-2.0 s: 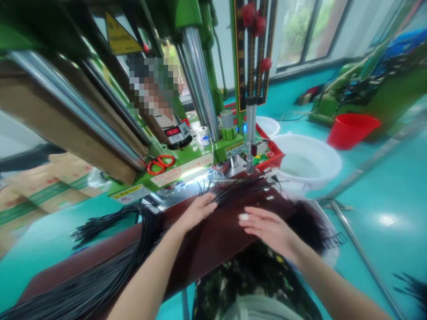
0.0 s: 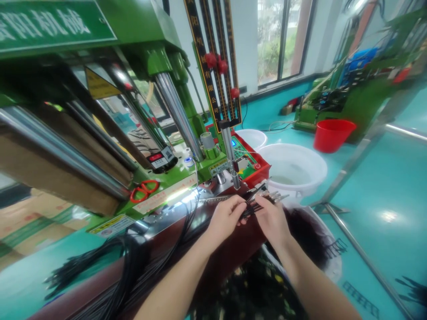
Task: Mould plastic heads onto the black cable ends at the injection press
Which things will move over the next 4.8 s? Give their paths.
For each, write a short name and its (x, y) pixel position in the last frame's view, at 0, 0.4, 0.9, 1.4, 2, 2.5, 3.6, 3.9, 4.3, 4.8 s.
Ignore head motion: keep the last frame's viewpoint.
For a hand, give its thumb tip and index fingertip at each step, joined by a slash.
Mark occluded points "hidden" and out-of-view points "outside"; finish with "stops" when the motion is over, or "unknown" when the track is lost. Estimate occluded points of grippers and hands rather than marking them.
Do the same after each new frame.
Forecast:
bunch of black cables: (248, 208) (250, 207) (252, 264) (248, 273) (219, 272) (220, 276) (228, 269) (227, 271) (227, 274) (222, 275)
metal jig bar: (213, 199) (213, 199) (213, 199) (213, 199) (214, 197) (221, 215) (227, 211) (223, 211) (221, 213) (225, 212)
left hand: (246, 204)/(248, 209) (247, 206)/(247, 212) (257, 253)/(263, 263) (254, 241)/(261, 252) (217, 235)/(221, 243) (222, 235)/(223, 242) (225, 225)/(225, 232) (230, 226)/(227, 236) (229, 227)/(226, 237) (214, 222)/(215, 229)
right hand: (255, 195)/(261, 198) (263, 188)/(267, 192) (239, 249)/(228, 249) (229, 245)/(212, 238) (230, 198)/(226, 199) (233, 225)/(233, 224) (239, 221)/(237, 215) (239, 223)/(236, 217) (235, 229)/(233, 218) (240, 223)/(237, 216)

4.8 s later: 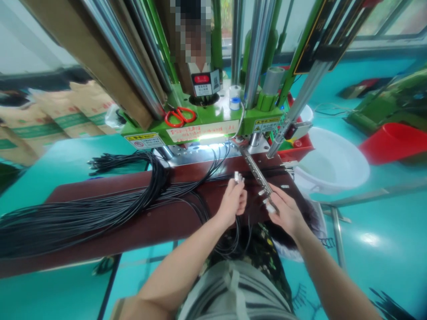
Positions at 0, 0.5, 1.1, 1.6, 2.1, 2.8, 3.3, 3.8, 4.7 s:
bunch of black cables: (240, 227) (242, 230) (238, 227) (239, 228) (238, 229) (238, 228) (233, 230) (232, 232) (236, 223)
metal jig bar: (258, 176) (252, 177) (251, 179) (248, 184) (249, 183) (246, 185) (245, 187) (242, 190) (247, 187)
left hand: (246, 180)/(242, 186) (254, 185)/(248, 193) (234, 179)/(235, 184) (244, 183)/(241, 193) (233, 179)/(230, 188) (230, 179)/(231, 193) (228, 183)/(222, 199) (225, 183)/(220, 201) (224, 184)/(227, 182)
right hand: (270, 192)/(265, 184) (266, 194)/(259, 186) (265, 194)/(261, 186) (262, 198)/(256, 189) (263, 196)/(256, 189) (261, 198)/(254, 189) (262, 199)/(254, 192) (260, 204)/(251, 193) (268, 203)/(257, 192)

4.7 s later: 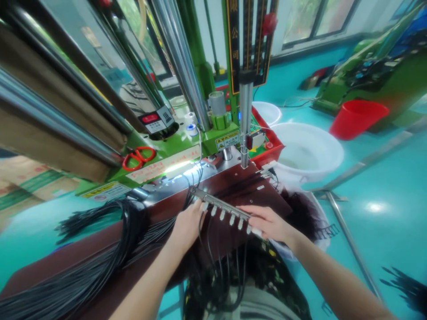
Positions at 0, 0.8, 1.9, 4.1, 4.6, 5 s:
bunch of black cables: (223, 249) (224, 235) (186, 234) stops
metal jig bar: (224, 207) (231, 198) stops
bunch of black cables: (195, 182) (195, 182) (198, 185) (200, 183) (195, 179) (206, 183)
left hand: (204, 210)/(208, 205) (216, 202)/(219, 199) (185, 170)/(185, 175) (188, 173)/(193, 170) (180, 170)/(186, 168) (188, 169)/(201, 168)
right hand: (246, 219)/(236, 208) (244, 207)/(237, 200) (220, 174)/(219, 174) unknown

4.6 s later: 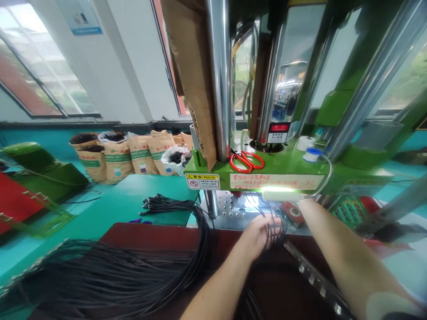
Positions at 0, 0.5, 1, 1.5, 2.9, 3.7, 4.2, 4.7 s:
bunch of black cables: (257, 300) (257, 300) (257, 300) (257, 300) (304, 304) (279, 232) stops
metal jig bar: (317, 279) (317, 279) (317, 279) (317, 279) (304, 245) hidden hidden hidden
bunch of black cables: (275, 231) (294, 250) outside (149, 215) hidden hidden hidden hidden
metal jig bar: hidden (285, 208) (284, 216) hidden (293, 245) hidden hidden hidden
left hand: (274, 218)/(275, 216) (287, 224)/(303, 231) outside (142, 200)/(143, 206) outside/(312, 309) (276, 207)/(281, 210) (265, 199)/(268, 202) (249, 201)/(245, 193)

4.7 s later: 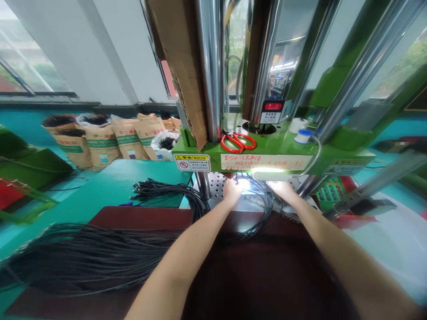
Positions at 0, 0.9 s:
left hand: (241, 183)/(237, 176) (249, 179)/(244, 177)

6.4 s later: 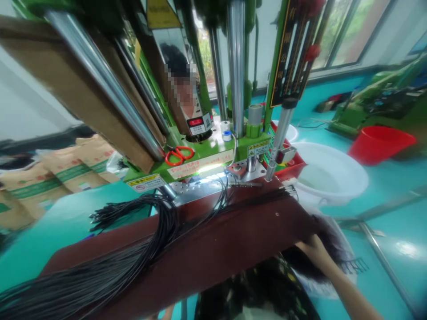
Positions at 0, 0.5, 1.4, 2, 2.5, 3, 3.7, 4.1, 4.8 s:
bunch of black cables: (257, 196) (257, 196) (257, 196) (257, 196) (260, 200) (262, 201) (261, 229) (260, 283) (265, 270)
right hand: (291, 236)/(293, 229) (291, 237)/(293, 226) (312, 196)/(305, 191) (286, 190)/(280, 192) (289, 192)/(284, 193) unknown

